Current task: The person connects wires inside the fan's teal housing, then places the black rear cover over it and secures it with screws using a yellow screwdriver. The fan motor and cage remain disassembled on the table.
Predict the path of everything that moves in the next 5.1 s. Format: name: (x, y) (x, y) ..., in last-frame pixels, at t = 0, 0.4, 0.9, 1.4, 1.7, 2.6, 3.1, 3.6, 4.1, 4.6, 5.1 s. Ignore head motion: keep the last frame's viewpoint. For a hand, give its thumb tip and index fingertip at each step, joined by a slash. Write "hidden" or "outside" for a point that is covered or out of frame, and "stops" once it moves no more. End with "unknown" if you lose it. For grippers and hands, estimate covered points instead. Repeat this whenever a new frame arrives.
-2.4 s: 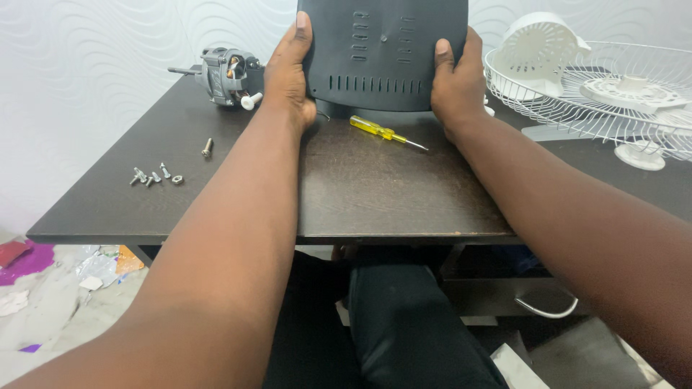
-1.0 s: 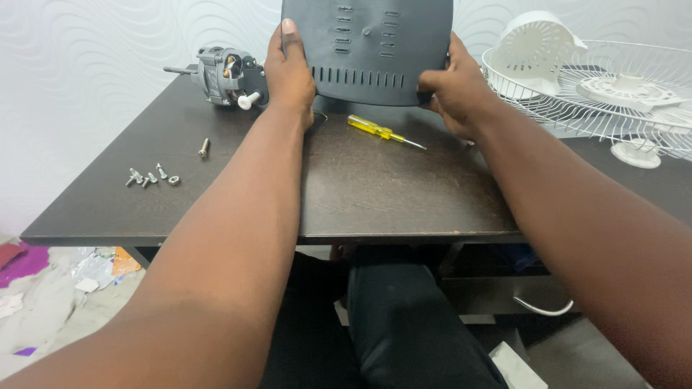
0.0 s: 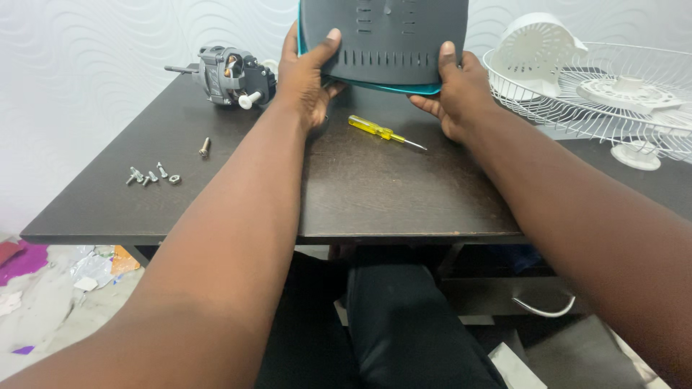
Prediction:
black vented fan cover: (384, 30) (389, 33) (384, 39) (388, 40) (396, 38) (395, 41) (382, 38) (372, 37) (377, 40) (384, 37) (383, 38)
teal fan housing: (381, 88) (307, 44) (299, 12) (300, 49) (303, 44) (305, 34) (294, 29) (284, 27) (287, 10) (294, 36) (294, 24)
left hand: (336, 36)/(307, 18) (338, 33)/(314, 14) (291, 16)/(329, 21) (291, 22)/(328, 21) (291, 25)/(318, 28) (328, 22)/(321, 49) (309, 18)/(311, 44) (299, 18)/(305, 43) (280, 19)/(305, 43) (277, 26)/(307, 34) (299, 16)/(316, 48)
right hand: (445, 46)/(437, 56) (443, 57)/(441, 55) (456, 47)/(450, 54) (468, 39)/(436, 50) (474, 38)/(441, 48) (477, 41)/(446, 60) (466, 33)/(446, 46) (458, 31)/(442, 44) (465, 34)/(450, 45) (470, 33)/(459, 48) (469, 37)/(458, 51)

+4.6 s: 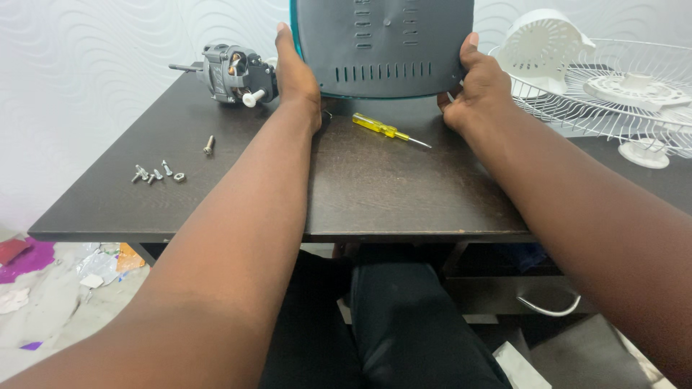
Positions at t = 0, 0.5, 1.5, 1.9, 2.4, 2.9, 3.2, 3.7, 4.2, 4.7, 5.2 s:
black vented fan cover: (386, 36) (385, 37) (374, 40) (367, 34) (370, 36) (370, 42) stops
teal fan housing: (295, 36) (295, 24) hidden hidden hidden hidden hidden hidden (304, 99) (302, 93) (300, 93)
left hand: (278, 25)/(308, 34) (300, 16)/(318, 47) (290, 14)/(312, 50) (281, 13)/(310, 51) (282, 18)/(309, 40) (285, 26)/(308, 41) (299, 29)/(295, 32) (304, 53)/(290, 43) (293, 83)/(277, 72) (149, 117)/(146, 107) (125, 162)/(125, 155)
right hand: (473, 32)/(461, 46) (471, 36)/(460, 50) (442, 54)/(443, 47) (444, 38)/(424, 52) (456, 30)/(424, 51) (443, 50)/(421, 61) (445, 57)/(429, 60) (450, 43)/(424, 54) (448, 44)/(425, 54) stops

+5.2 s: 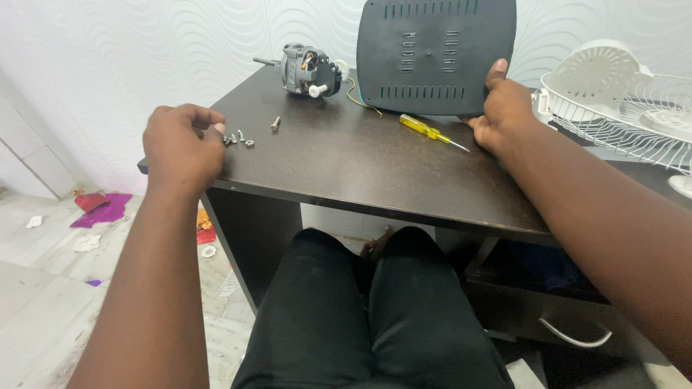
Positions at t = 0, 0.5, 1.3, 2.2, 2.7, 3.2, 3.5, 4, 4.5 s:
black vented fan cover: (432, 54) (432, 53) (433, 54) (451, 52) (452, 49) (454, 47) (454, 48) (456, 51) (448, 51)
small silver screw: (226, 142) (226, 133) (241, 87) (374, 69) (375, 75) (377, 72) (376, 73) (381, 68) hidden
left hand: (215, 130)/(216, 125) (232, 136)/(227, 132) (236, 92)/(232, 91) (373, 72)/(362, 63) (381, 81)/(375, 60) (382, 78)/(378, 59) (383, 78)/(381, 58) (379, 70)/(363, 53) (381, 70)/(365, 63)
right hand: (501, 60)/(482, 70) (497, 65)/(483, 75) (500, 59)/(481, 71) (514, 65)/(496, 74) (500, 59)/(486, 72) stops

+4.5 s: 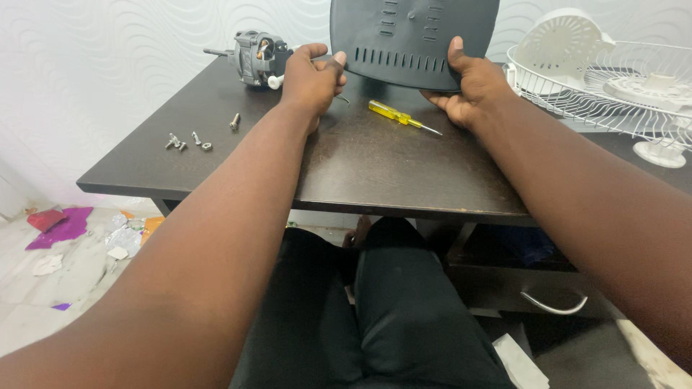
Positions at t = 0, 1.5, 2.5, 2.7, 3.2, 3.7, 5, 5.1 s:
yellow screwdriver: (402, 118) (402, 118) (398, 109) (353, 64) (327, 60) (319, 80) stops
small silver screw: hidden (345, 55) (347, 60) (347, 60) (347, 60) (344, 71) stops
left hand: (343, 56)/(326, 49) (342, 38)/(346, 52) (391, 109)/(378, 101) (355, 69)/(343, 59) (327, 50)/(316, 60) (320, 76)/(311, 76) (330, 79)/(319, 81) (330, 79)/(319, 80)

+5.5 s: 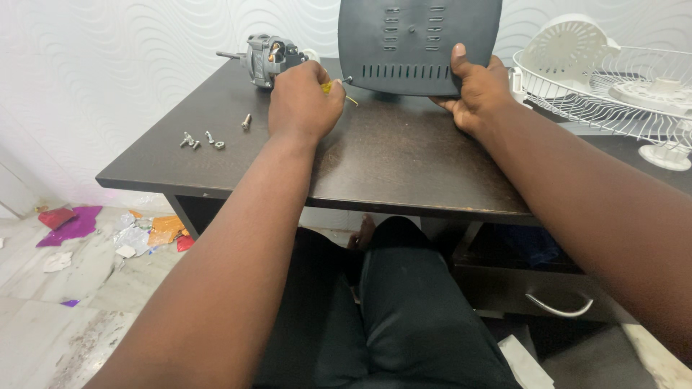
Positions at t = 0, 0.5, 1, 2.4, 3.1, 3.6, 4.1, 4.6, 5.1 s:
black vented fan cover: (416, 39) (413, 41) (411, 41) stops
left hand: (336, 84)/(326, 85) (336, 93)/(324, 95) (337, 91)/(324, 92) (335, 91)/(320, 84) (333, 92)/(323, 89) (332, 86)/(326, 86) (341, 100)/(329, 83) (334, 107)/(323, 84) (330, 92)/(324, 89)
right hand: (455, 46)/(459, 51) (451, 46)/(462, 51) (448, 48)/(462, 49) (440, 53)/(459, 37) stops

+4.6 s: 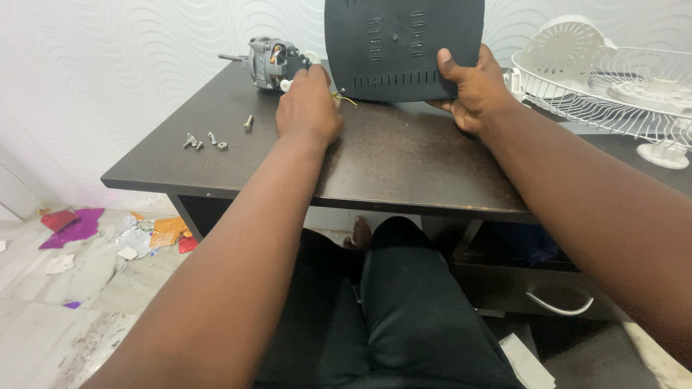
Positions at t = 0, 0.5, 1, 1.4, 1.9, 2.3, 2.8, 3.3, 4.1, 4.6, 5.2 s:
yellow screwdriver: (335, 96) (338, 94) (336, 95) (334, 91) (334, 94) (332, 95) (333, 89) (326, 89) (329, 83) (326, 77) (331, 90)
small silver screw: (343, 91) (343, 90) (342, 89) (342, 85) (340, 90) (340, 89) (339, 85) (338, 79) (337, 77) (334, 70) (337, 85)
left hand: (332, 109)/(321, 87) (328, 95)/(322, 91) (332, 104)/(327, 92) (328, 94)/(319, 92) (324, 106)/(328, 95) (326, 106)/(325, 87) (329, 89)/(322, 86) (328, 93)/(320, 88) (326, 85)/(317, 88) (320, 77)/(319, 84) (321, 95)/(321, 96)
right hand: (438, 54)/(457, 41) (437, 54)/(456, 41) (440, 54)/(457, 41) (441, 50)/(455, 37) (438, 52)/(452, 39) (438, 51)/(451, 43) (438, 50)/(451, 40) (438, 48)/(451, 29) (440, 45)/(451, 28) (440, 43)/(453, 21) (438, 45)/(450, 28)

